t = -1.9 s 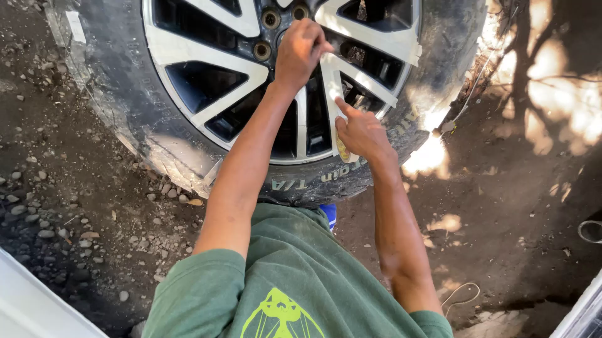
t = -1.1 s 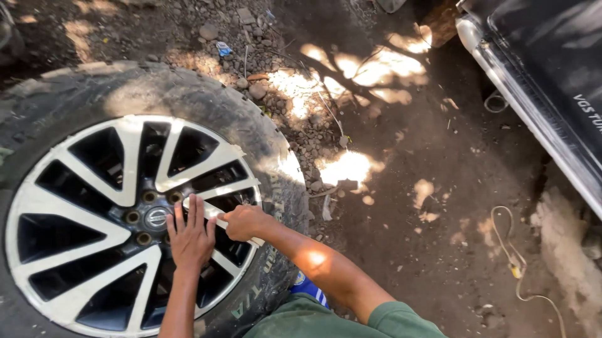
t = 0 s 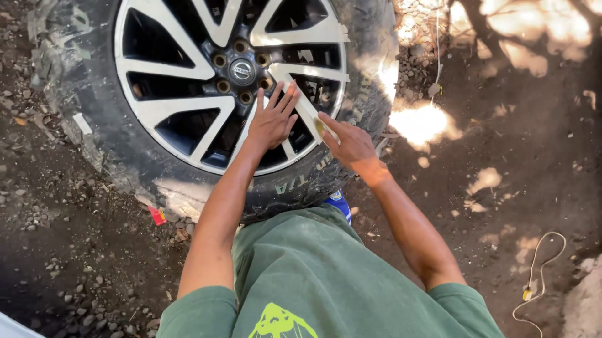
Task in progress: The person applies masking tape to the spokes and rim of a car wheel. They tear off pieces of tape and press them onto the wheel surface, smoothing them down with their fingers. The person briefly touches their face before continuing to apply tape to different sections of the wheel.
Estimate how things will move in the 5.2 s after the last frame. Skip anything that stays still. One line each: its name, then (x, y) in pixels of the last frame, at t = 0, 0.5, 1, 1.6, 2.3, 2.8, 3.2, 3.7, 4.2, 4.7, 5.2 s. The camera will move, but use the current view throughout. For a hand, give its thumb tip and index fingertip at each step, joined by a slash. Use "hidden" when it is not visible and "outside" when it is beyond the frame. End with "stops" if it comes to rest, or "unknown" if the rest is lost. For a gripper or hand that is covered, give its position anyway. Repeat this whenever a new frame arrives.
roll of masking tape: (329, 137) (345, 160) (344, 155) (347, 160) (346, 155) (341, 158) (327, 167) (353, 158) (356, 165) (349, 136) (374, 153)
left hand: (296, 116)/(297, 91) (300, 120)/(306, 96) (314, 136)/(322, 116) (313, 138)/(321, 118) (325, 152)/(327, 126) (323, 154)/(325, 126) (323, 162)/(327, 137) (327, 167)/(328, 146) (341, 147)/(339, 149) (323, 121)/(319, 122) (321, 119)/(317, 121)
right hand: (324, 134)/(320, 113) (324, 143)/(326, 139) (327, 136)/(321, 127) (329, 145)/(328, 142) (333, 137)/(338, 138) (322, 131)/(332, 125) (308, 144)/(313, 133) (339, 157)/(345, 135) (345, 168)/(344, 142) (353, 144)/(350, 112) (359, 137)/(334, 123)

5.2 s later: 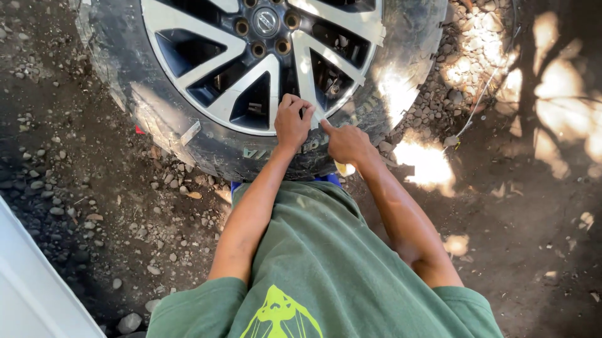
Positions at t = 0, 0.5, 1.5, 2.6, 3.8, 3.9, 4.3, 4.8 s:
left hand: (313, 108)/(309, 108) (314, 109)/(309, 110) (321, 114)/(310, 113) (315, 110)/(309, 112) (324, 112)/(297, 101) (325, 115)/(297, 101) (320, 113)/(298, 98) (316, 115)/(282, 84)
right hand: (338, 142)/(323, 118) (337, 143)/(323, 118) (337, 141)/(323, 115) (335, 145)/(323, 119) (337, 145)/(326, 117) (336, 145)/(326, 115) (329, 144)/(327, 117) (330, 130)/(330, 118)

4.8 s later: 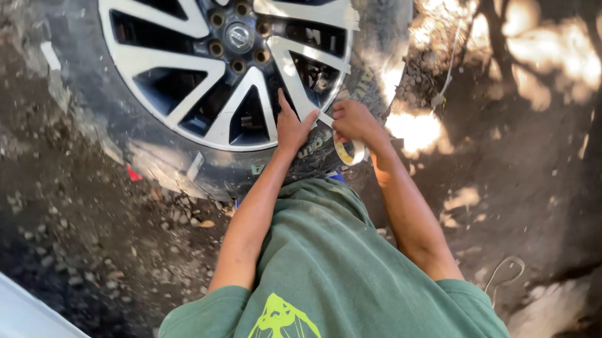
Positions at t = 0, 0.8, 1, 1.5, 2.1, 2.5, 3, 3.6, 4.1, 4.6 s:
roll of masking tape: (349, 148) (337, 149) (334, 149) (353, 148) (342, 150) (341, 149) (336, 158) (336, 189) (292, 169) (247, 167)
left hand: (319, 112)/(278, 89) (318, 121)/(277, 92) (318, 121)/(275, 93) (318, 121)/(275, 92) (311, 113)/(277, 92) (319, 121)/(275, 91) (320, 122)/(274, 91) (328, 149)/(298, 116) (269, 159)/(270, 159) (210, 168)/(213, 167)
right hand: (336, 124)/(333, 112) (318, 122)/(331, 124) (319, 122)/(331, 119) (323, 122)/(329, 123) (329, 125)/(328, 126) (326, 123)/(328, 129) (319, 131)/(314, 134) (331, 175)/(338, 150) (278, 182)/(291, 175) (234, 178)/(235, 171)

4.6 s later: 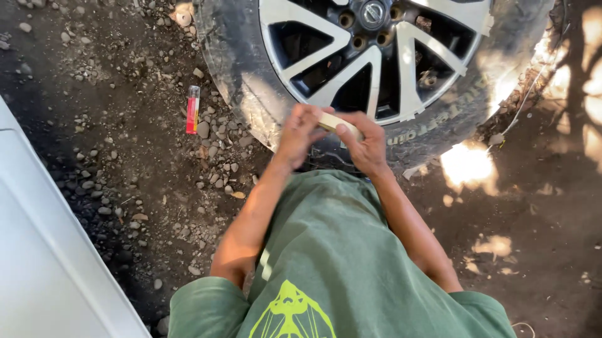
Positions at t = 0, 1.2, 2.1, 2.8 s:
roll of masking tape: (339, 126) (279, 50) stops
small metal cutter blade: hidden (384, 103) (495, 6) outside
left hand: (315, 111)/(318, 111) (375, 110)/(374, 107) (479, 22)/outside (460, 26)/(441, 10)
right hand: (342, 124)/(341, 120) (384, 106)/(387, 90) (510, 3)/outside outside

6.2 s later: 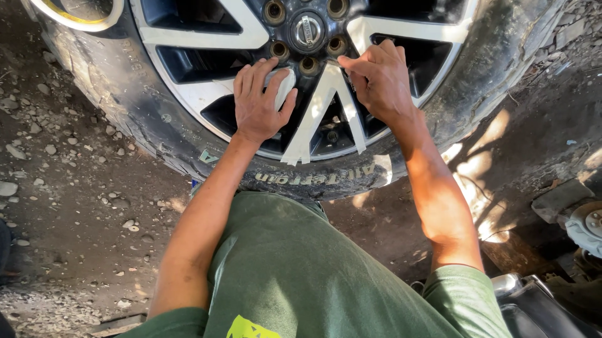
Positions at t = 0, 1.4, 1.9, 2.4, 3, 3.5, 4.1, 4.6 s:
small metal cutter blade: (335, 62) (343, 68) (348, 77) (383, 97) (373, 113) (374, 108) (375, 107) (372, 95)
left hand: (293, 90)/(285, 71) (294, 89)/(285, 70) (294, 89)/(286, 70) (331, 62)/(344, 63) (327, 61)/(335, 54) (326, 52)/(333, 48) (340, 56)/(342, 56) (337, 63)/(341, 60)
right hand: (349, 69)/(340, 61) (355, 80)/(346, 69) (351, 86)/(350, 72) (380, 110)/(386, 99) (370, 123)/(377, 117) (373, 118)/(379, 113) (373, 117)/(380, 111) (378, 104)/(384, 96)

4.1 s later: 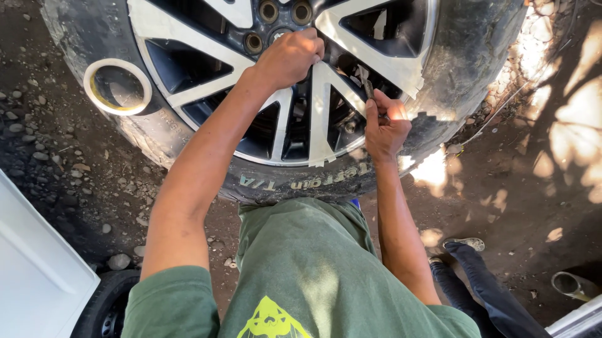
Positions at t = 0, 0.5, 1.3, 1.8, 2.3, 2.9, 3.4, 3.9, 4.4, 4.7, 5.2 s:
small metal cutter blade: (369, 90) (354, 80) (310, 68) (311, 69) (314, 67) (316, 67) (319, 66) (317, 69) stops
left hand: (315, 59)/(316, 58) (311, 66)/(313, 62) (280, 58)/(269, 62) stops
right hand: (370, 101)/(375, 92) (364, 87)/(366, 77) (318, 64)/(307, 69) (318, 62)/(313, 71) (323, 63)/(316, 66) (327, 66)/(319, 67) (331, 67)/(322, 64) (336, 75)/(324, 66) (338, 77)/(326, 68) (336, 75)/(326, 69) (333, 77)/(325, 69)

